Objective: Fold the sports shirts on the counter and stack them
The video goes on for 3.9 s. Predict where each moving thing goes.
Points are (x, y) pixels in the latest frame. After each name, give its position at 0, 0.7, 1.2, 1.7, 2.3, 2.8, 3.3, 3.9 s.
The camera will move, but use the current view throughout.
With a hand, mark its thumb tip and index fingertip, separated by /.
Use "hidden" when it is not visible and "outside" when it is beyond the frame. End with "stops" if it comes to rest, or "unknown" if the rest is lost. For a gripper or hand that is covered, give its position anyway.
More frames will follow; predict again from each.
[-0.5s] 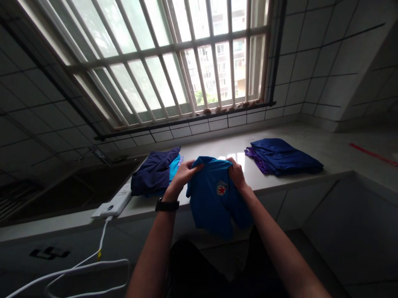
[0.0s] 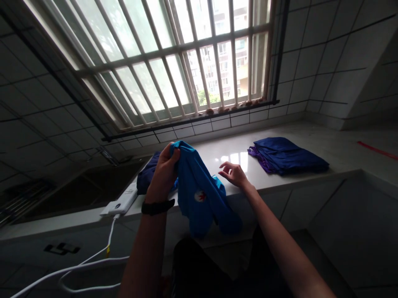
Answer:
bright blue sports shirt: (202, 192) (222, 207) (221, 188) (225, 200) (203, 219) (205, 203) (208, 201) (212, 197)
left hand: (181, 148)/(178, 150) (204, 184)/(203, 171) (193, 161)/(193, 163) (217, 196)/(219, 194) (194, 173)/(191, 178) (189, 168)/(185, 171) (188, 167)/(189, 170) (191, 170)/(183, 176)
right hand: (216, 172)/(219, 170) (224, 163)/(217, 172) (242, 149)/(227, 163) (239, 162)/(213, 174) (249, 178)/(251, 198) (222, 174)/(223, 170) (218, 184)/(223, 184) unknown

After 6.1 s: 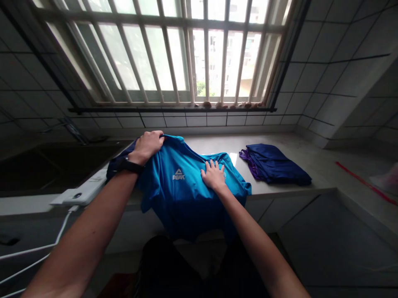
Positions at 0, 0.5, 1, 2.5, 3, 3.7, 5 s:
bright blue sports shirt: (194, 189) (195, 191) (198, 190) (201, 189) (204, 190) stops
left hand: (166, 137)/(164, 139) (179, 153)/(177, 154) (193, 164)/(193, 161) (191, 163)/(190, 158) stops
right hand: (202, 169)/(206, 161) (206, 169)/(209, 164) (220, 158)/(221, 154) (242, 188)/(241, 178) (244, 176)/(243, 172) (258, 160)/(255, 159) (224, 164)/(222, 157)

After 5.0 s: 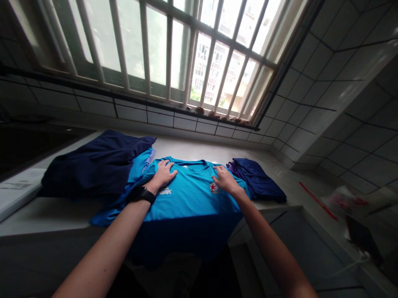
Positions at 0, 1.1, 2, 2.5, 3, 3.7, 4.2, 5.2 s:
left hand: (175, 170)/(174, 165) (173, 169)/(170, 163) (174, 170)/(171, 164) (173, 169)/(172, 164) (173, 169)/(172, 164) (174, 170)/(172, 166) (179, 174)/(181, 168) (117, 176)/(117, 161)
right hand: (213, 176)/(211, 168) (244, 186)/(247, 187) (224, 184)/(227, 179) (224, 165)/(225, 157) (221, 175)/(219, 168) (221, 169)/(215, 169) (205, 171)/(202, 167) (211, 171)/(209, 169)

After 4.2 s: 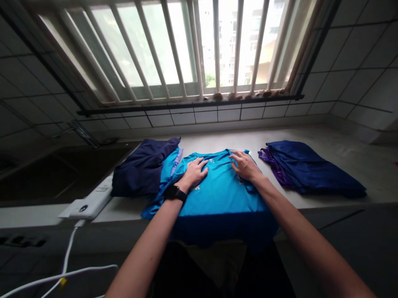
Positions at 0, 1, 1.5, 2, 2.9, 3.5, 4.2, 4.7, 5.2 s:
left hand: (206, 169)/(207, 162) (148, 178)/(149, 165) (161, 168)/(153, 168) (146, 166)/(137, 174) unknown
right hand: (232, 162)/(228, 158) (239, 161)/(237, 159) (240, 161)/(237, 159) (240, 162)/(237, 159) (240, 161)/(237, 158) (244, 160)/(241, 157) (251, 164)/(250, 150) (248, 161)/(249, 155) (242, 166)/(242, 157)

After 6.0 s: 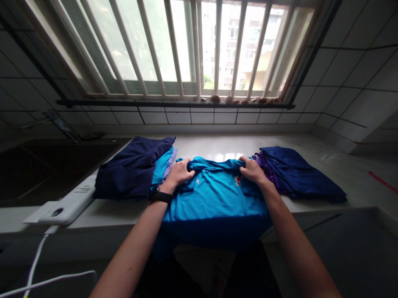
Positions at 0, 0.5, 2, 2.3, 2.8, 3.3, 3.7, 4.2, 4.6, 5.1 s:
bright blue sports shirt: (215, 204) (214, 203) (210, 197) (213, 189) (213, 193) (212, 177) (211, 183) stops
left hand: (192, 170)/(193, 164) (189, 167)/(196, 159) (190, 174)/(194, 174) (193, 162)/(197, 162) (184, 208)/(187, 207) (186, 180)/(193, 178) (179, 205)/(180, 201) (199, 227)/(203, 224) (193, 199)/(195, 188) (191, 197)/(191, 189)
right hand: (241, 169)/(234, 165) (232, 164)/(231, 166) (250, 181)/(235, 171) (241, 162)/(230, 157) (265, 218)/(247, 200) (254, 184)/(241, 174) (265, 201)/(249, 192) (245, 210)/(236, 199) (246, 206)/(239, 199) (251, 195)/(247, 184)

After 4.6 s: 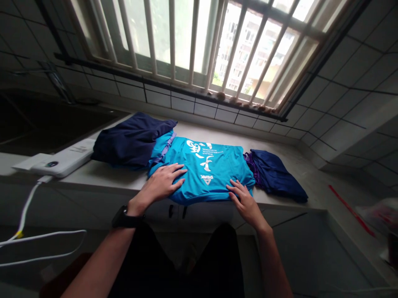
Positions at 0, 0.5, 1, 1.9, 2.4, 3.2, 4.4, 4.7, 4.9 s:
bright blue sports shirt: (204, 170) (203, 169) (199, 165) (206, 171) (210, 177) (209, 166) (207, 176) (209, 174) (209, 170)
left hand: (184, 179)/(187, 172) (182, 178)/(183, 172) (196, 183)/(200, 185) (196, 195)/(188, 185) (169, 195)/(186, 188) (186, 143)/(182, 137) (176, 196)/(192, 188) (177, 187)/(193, 184) (193, 160)/(199, 147)
right hand: (229, 193)/(224, 188) (235, 187)/(233, 178) (235, 162)/(229, 157) (226, 188)/(220, 179) (228, 206)/(225, 202) (255, 156)/(245, 152) (225, 215)/(210, 193) (220, 203)/(209, 195) (229, 178)/(225, 172)

